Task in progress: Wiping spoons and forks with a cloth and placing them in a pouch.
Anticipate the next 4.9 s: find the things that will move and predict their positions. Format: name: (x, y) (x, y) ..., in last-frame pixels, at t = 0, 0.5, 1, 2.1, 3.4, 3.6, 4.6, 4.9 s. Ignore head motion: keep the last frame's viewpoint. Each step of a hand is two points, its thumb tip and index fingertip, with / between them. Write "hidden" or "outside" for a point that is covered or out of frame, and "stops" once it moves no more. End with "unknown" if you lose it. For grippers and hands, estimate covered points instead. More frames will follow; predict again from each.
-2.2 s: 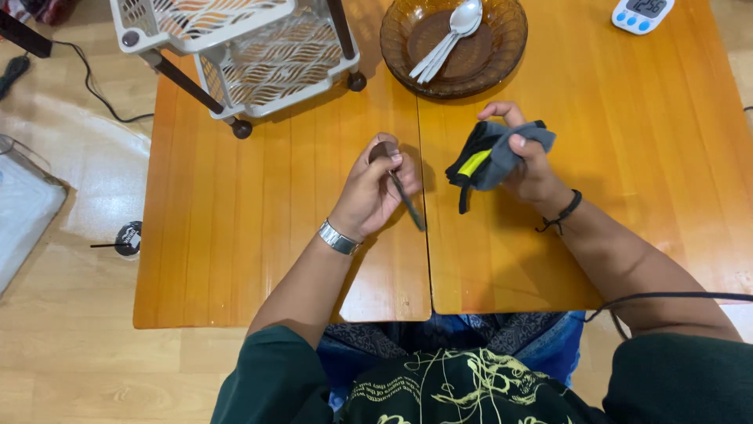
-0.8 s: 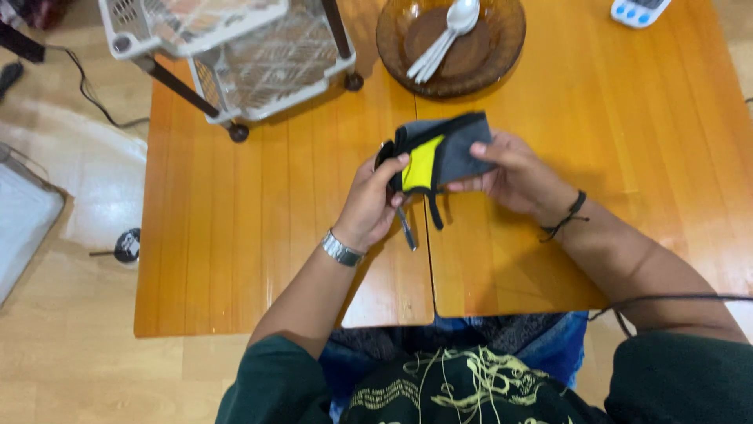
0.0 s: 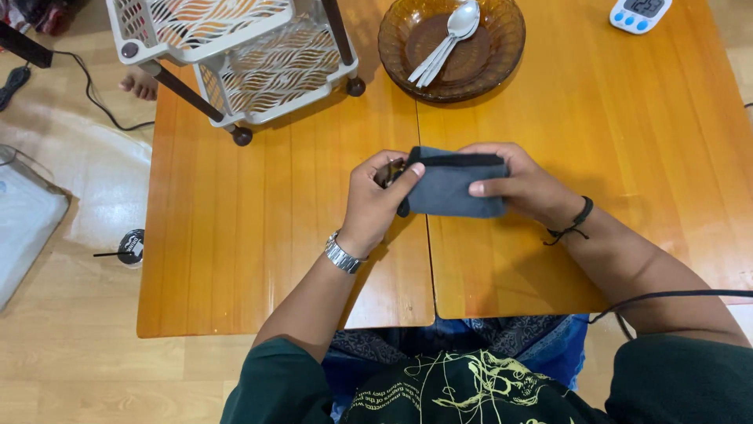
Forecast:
metal spoon: (389, 177) (393, 205) (414, 205) (423, 212) (424, 193) (427, 195) (447, 195) (466, 189)
gray and yellow cloth with black trim: (454, 184) (454, 202) (451, 209) (424, 216) (440, 225) (443, 223) (452, 201) hidden
left hand: (419, 170)/(417, 165) (410, 161)/(405, 148) (420, 166)/(421, 161) (426, 179)/(420, 192) (425, 176)/(421, 186) (424, 175)/(424, 181) (431, 184)/(430, 198) (440, 191)/(451, 210)
right hand: (472, 189)/(452, 163) (463, 198)/(444, 191) (447, 187)/(435, 183) (430, 210)/(426, 215) (429, 213)/(420, 214) (431, 204)/(427, 213) (453, 196)/(450, 189) (447, 190)/(464, 193)

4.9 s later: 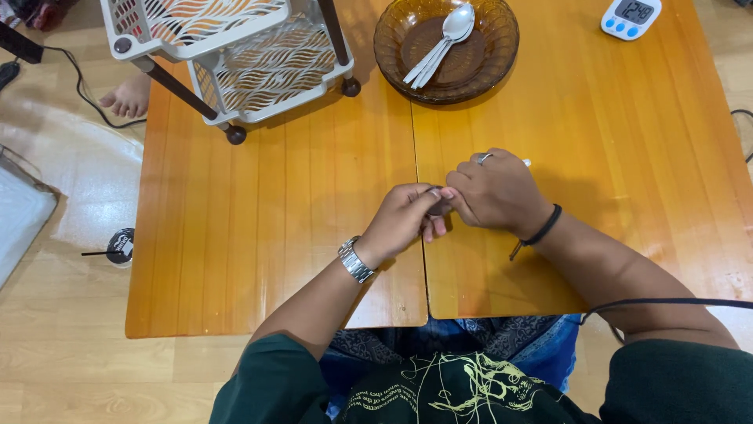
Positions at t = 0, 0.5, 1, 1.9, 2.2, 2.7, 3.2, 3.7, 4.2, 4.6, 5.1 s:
metal spoon: (465, 188) (473, 186) (477, 182) (448, 193) stops
left hand: (440, 191)/(450, 210) (447, 202)/(449, 218) (446, 204)/(446, 221) (452, 200)/(442, 201) (452, 202)/(444, 199) (449, 204)/(445, 199) (449, 204)/(444, 199) (448, 205)/(444, 197) (446, 206)/(440, 200) stops
right hand: (446, 189)/(463, 193) (468, 174)/(481, 181) (478, 165)/(487, 174) (456, 175)/(453, 197) (453, 178)/(451, 201) (452, 177)/(453, 204) (454, 177)/(453, 203) (456, 179)/(456, 206) (455, 179)/(454, 206) stops

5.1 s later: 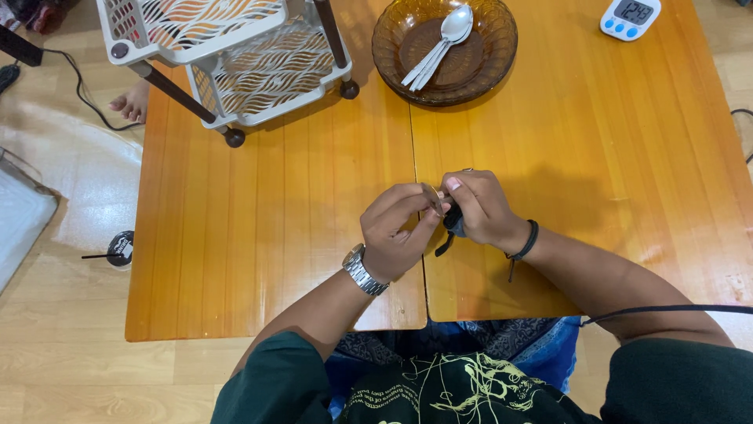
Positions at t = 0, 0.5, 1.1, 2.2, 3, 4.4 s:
metal spoon: (441, 198) (441, 197) (439, 197) (438, 198) (437, 197) (426, 197)
left hand: (438, 206)/(434, 200) (436, 205)/(431, 199) (436, 204)/(431, 199) (434, 202)/(429, 198) (436, 203)/(427, 196) (426, 199)/(419, 190)

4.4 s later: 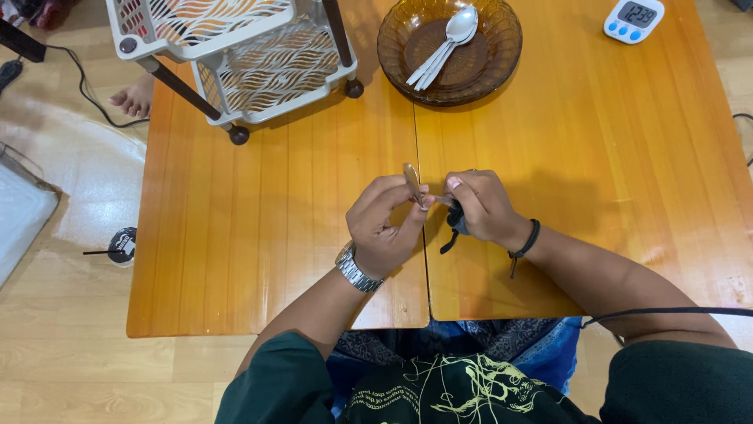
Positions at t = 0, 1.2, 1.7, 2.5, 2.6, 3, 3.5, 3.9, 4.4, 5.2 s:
metal spoon: (428, 196) (428, 196) (428, 196) (428, 197) (428, 196) (428, 197) (369, 170) (406, 164) (404, 166) (399, 164)
gray and yellow cloth with black trim: (458, 218) (458, 219) (458, 220) (457, 220) (457, 220) (457, 220) (475, 195) (467, 170) (461, 185) (444, 196)
left hand: (428, 197)/(422, 188) (431, 196)/(424, 187) (432, 197)/(423, 190) (432, 196)/(426, 189) (433, 196)/(427, 189) (433, 197)/(428, 188) (381, 173)/(387, 166) (444, 183)/(408, 154) (438, 182)/(403, 147) (431, 175)/(399, 142)
right hand: (454, 179)/(456, 201) (454, 179)/(456, 200) (454, 179)/(456, 201) (453, 181)/(455, 203) (454, 180)/(455, 203) (453, 180)/(454, 203) (481, 149)/(468, 175) (502, 139)/(458, 132) (486, 155)/(439, 141) (452, 202)/(422, 171)

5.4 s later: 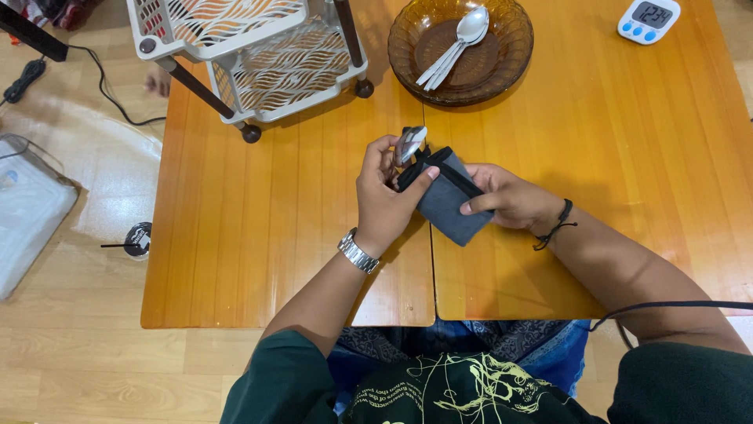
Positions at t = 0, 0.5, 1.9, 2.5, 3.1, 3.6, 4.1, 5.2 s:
metal spoon: (401, 160) (396, 159) (386, 159) (386, 159) (385, 159) (386, 160) (389, 165) (424, 164)
gray and yellow cloth with black trim: (448, 197) (446, 190) (446, 192) (445, 192) (445, 192) (444, 191) (449, 184) (451, 169)
left hand: (433, 170)/(403, 141) (422, 164)/(407, 141) (423, 164)/(402, 138) (421, 164)/(401, 138) (421, 164)/(401, 139) (421, 163)/(401, 138) (398, 154)/(404, 142) (428, 168)/(413, 191)
right hand: (463, 211)/(434, 182) (461, 203)/(435, 171) (466, 211)/(436, 177) (467, 212)/(436, 178) (467, 212)/(436, 178) (466, 211)/(435, 178) (471, 204)/(443, 171) (490, 160)/(450, 154)

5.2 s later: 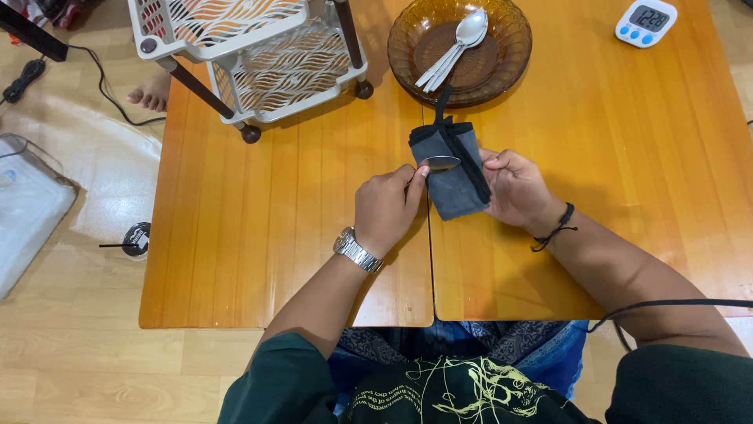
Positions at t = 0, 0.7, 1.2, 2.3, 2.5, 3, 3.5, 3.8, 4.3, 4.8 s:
metal spoon: (424, 165) (426, 166) (426, 166) (420, 165) (425, 166) (431, 174) (437, 182) (445, 174) stops
gray and yellow cloth with black trim: (451, 170) (451, 170) (451, 172) (455, 172) (455, 173) (456, 174) (478, 155) (484, 147) stops
left hand: (427, 169)/(412, 192) (429, 171)/(410, 194) (429, 172)/(411, 194) (426, 169)/(412, 191) (432, 173)/(416, 192) (439, 195)/(431, 193) (441, 188)/(435, 193) (436, 181)/(426, 202) stops
right hand: (489, 162)/(450, 155) (483, 163)/(449, 154) (482, 163)/(447, 156) (489, 177)/(455, 168) (464, 190)/(441, 152) (457, 189)/(446, 174) (471, 161)/(465, 153) (476, 148)/(473, 146) stops

